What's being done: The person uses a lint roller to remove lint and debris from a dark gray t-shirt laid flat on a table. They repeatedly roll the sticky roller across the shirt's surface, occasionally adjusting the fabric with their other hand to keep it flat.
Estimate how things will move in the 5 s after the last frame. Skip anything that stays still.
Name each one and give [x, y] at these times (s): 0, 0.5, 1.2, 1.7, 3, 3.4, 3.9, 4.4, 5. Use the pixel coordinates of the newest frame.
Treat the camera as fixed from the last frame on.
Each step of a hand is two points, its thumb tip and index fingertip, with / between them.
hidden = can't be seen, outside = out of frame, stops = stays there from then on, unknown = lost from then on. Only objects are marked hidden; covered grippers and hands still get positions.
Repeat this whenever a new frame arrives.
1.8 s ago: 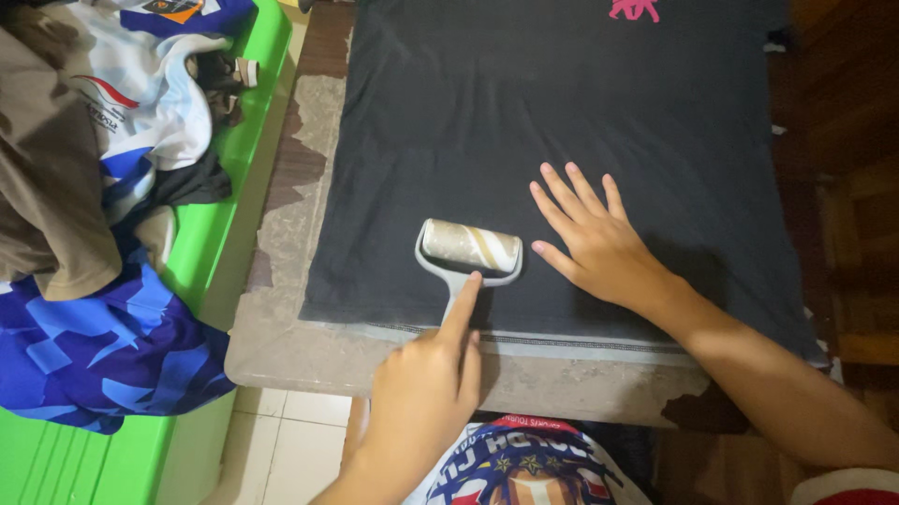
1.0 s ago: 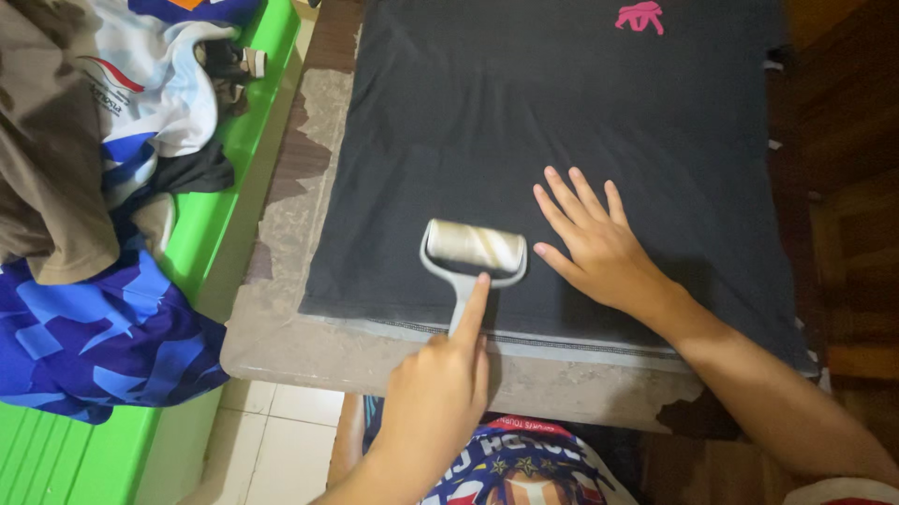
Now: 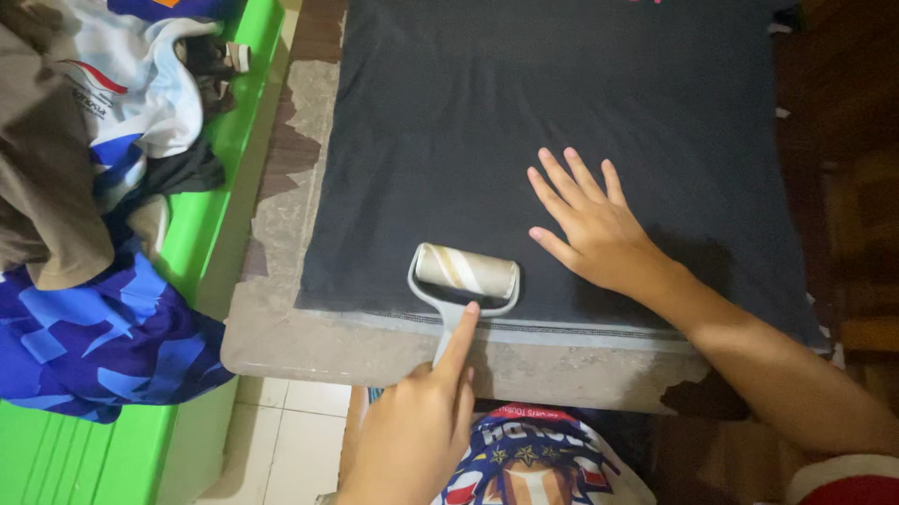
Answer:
lint roller with gray handle: [465, 278] [471, 261] [486, 248] [485, 233] [447, 273] [463, 205] [448, 261] [446, 263] [451, 219]
left hand: [468, 382]/[470, 302] [475, 367]/[476, 286] [489, 348]/[489, 269] [497, 322]/[490, 251] [448, 369]/[448, 290] [466, 287]/[464, 224] [448, 355]/[449, 278] [442, 366]/[444, 290] [456, 307]/[454, 238]
right hand: [533, 237]/[534, 174] [535, 236]/[535, 172] [535, 236]/[535, 172] [538, 234]/[534, 173] [538, 234]/[534, 174] [538, 234]/[536, 174] [535, 246]/[534, 175] [521, 273]/[521, 193] [514, 283]/[508, 203]

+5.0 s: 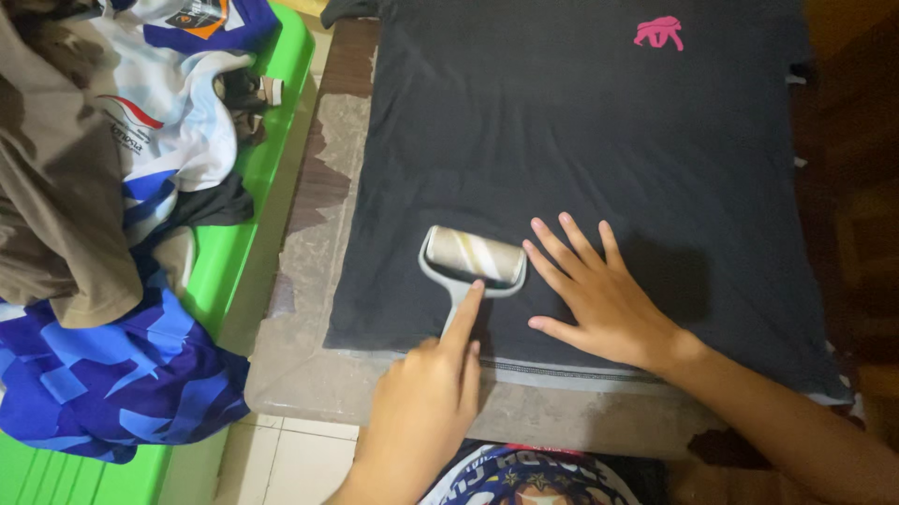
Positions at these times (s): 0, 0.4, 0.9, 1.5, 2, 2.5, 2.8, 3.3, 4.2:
lint roller with gray handle: [473, 262] [443, 325] [439, 245] [436, 242] [426, 300] [432, 276] [420, 318] [397, 256] [380, 297]
left hand: [476, 352]/[475, 281] [429, 436]/[434, 362] [439, 335]/[442, 267] [439, 331]/[438, 266] [425, 398]/[428, 319] [433, 374]/[436, 298] [412, 417]/[418, 335] [398, 346]/[395, 278] [376, 395]/[377, 317]
right hand: [531, 325]/[528, 245] [530, 323]/[526, 243] [530, 322]/[525, 244] [497, 292]/[495, 221] [499, 292]/[495, 222] stops

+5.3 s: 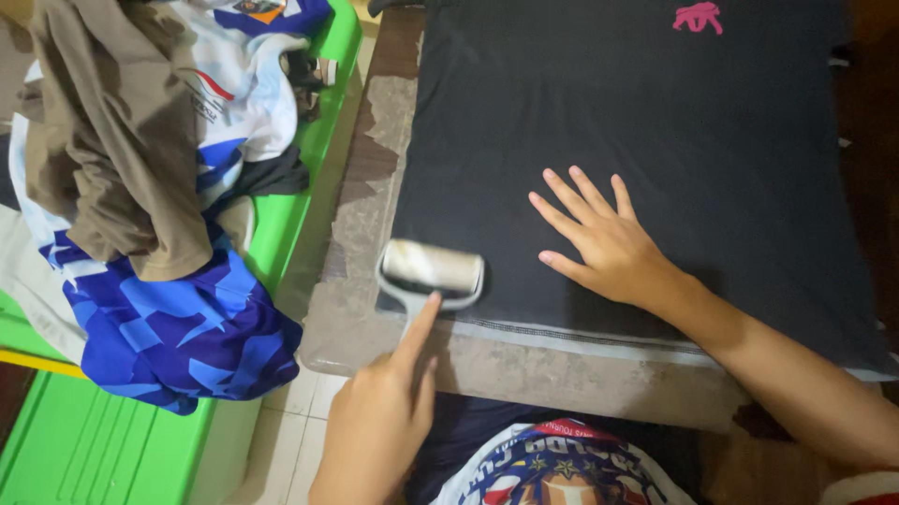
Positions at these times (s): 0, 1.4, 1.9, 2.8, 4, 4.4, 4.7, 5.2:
lint roller with gray handle: [431, 274] [443, 262] [451, 242] [455, 232] [454, 229] [447, 272] [462, 209] [428, 278]
left hand: [430, 368]/[432, 291] [440, 364]/[444, 286] [449, 338]/[455, 261] [452, 324]/[456, 253] [455, 325]/[457, 249] [445, 373]/[448, 287] [465, 297]/[466, 226] [413, 374]/[424, 290]

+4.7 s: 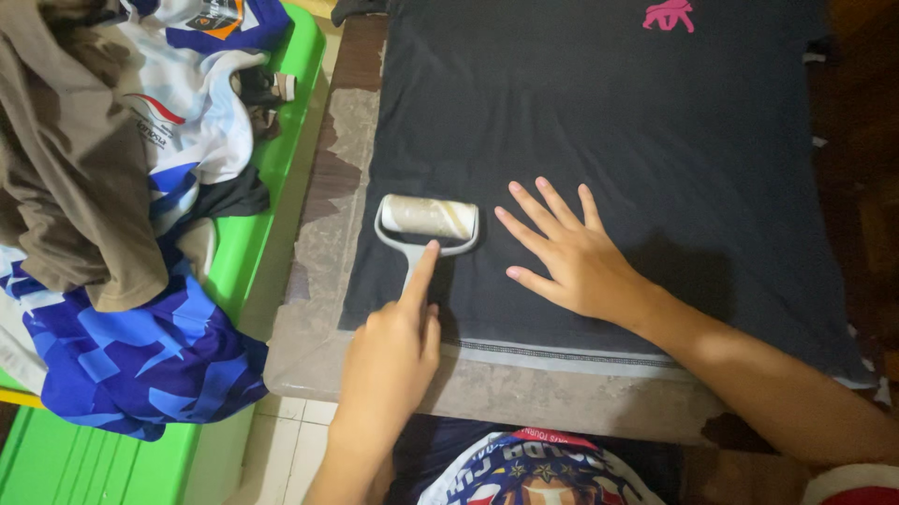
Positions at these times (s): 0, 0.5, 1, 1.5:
lint roller with gray handle: [427, 223] [393, 296] [332, 140] [321, 136]
left hand: [432, 313]/[431, 241] [379, 395]/[388, 309] [342, 220]/[333, 154] [334, 218]/[322, 157]

